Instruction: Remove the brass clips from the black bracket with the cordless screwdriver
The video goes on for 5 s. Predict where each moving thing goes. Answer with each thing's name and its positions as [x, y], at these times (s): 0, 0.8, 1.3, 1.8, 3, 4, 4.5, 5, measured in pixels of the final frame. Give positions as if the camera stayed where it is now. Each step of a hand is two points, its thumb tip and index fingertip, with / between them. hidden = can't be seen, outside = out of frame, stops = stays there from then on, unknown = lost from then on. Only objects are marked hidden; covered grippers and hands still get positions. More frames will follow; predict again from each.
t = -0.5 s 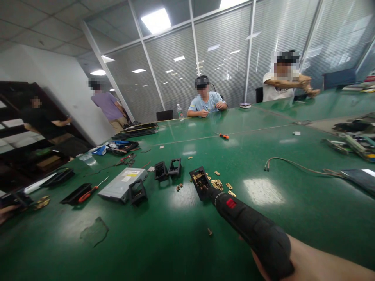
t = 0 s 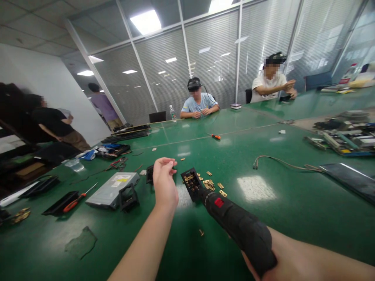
left hand: [173, 163]/[172, 165] [186, 172]/[190, 173] stops
right hand: outside/[233, 252] outside/[264, 280] outside/[263, 279] outside stops

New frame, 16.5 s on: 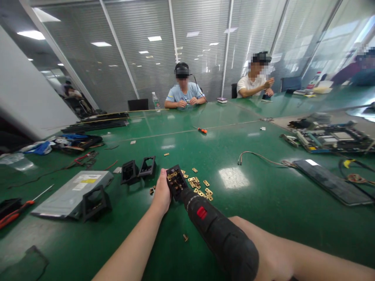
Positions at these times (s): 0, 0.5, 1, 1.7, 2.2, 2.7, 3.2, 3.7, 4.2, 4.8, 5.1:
black cordless screwdriver: [219, 234] [215, 226] stops
right hand: outside/[233, 264] outside/[235, 268] outside/[237, 275] outside/[234, 272] outside/[240, 277] outside/[236, 272] outside/[239, 272] outside/[235, 266] outside/[237, 265] outside/[240, 276] outside/[240, 274]

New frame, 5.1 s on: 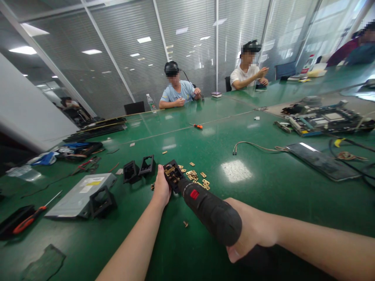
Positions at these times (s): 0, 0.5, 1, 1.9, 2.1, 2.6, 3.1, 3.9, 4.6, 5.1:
black cordless screwdriver: [210, 210] [214, 206] [213, 210] [217, 208] [217, 208] [217, 208] [217, 208] [216, 208] [222, 208] [218, 211]
right hand: [237, 278]/[231, 246] [237, 272]/[230, 243] [238, 277]/[226, 242] [238, 271]/[227, 243] [239, 271]/[230, 245] [239, 269]/[229, 247] [238, 268]/[230, 245] [239, 273]/[206, 226] [239, 274]/[211, 231] [238, 278]/[214, 234]

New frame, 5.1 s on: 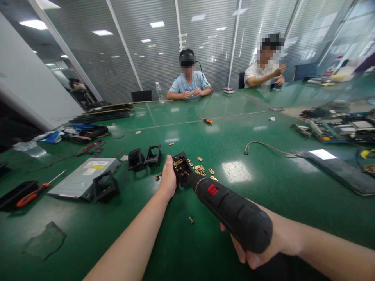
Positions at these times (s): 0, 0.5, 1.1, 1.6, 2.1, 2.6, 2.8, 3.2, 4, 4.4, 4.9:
black cordless screwdriver: [232, 211] [228, 209] [234, 211] [302, 200] [315, 183] [304, 185] [309, 185] [319, 193] [359, 234] [344, 230] [353, 239]
black bracket with brass clips: hidden [178, 165] [179, 166] [181, 168] [185, 176] [180, 174] [180, 175] [180, 176] [193, 182] [192, 180] [185, 173]
right hand: outside/[225, 235] [248, 268]/[231, 235] [238, 251]/[240, 240] [287, 225]/[278, 206] [293, 198]/[284, 181] [289, 202]/[276, 191] [291, 201]/[278, 192] [303, 212]/[284, 196] outside/[312, 251] outside/[297, 239] outside/[299, 245]

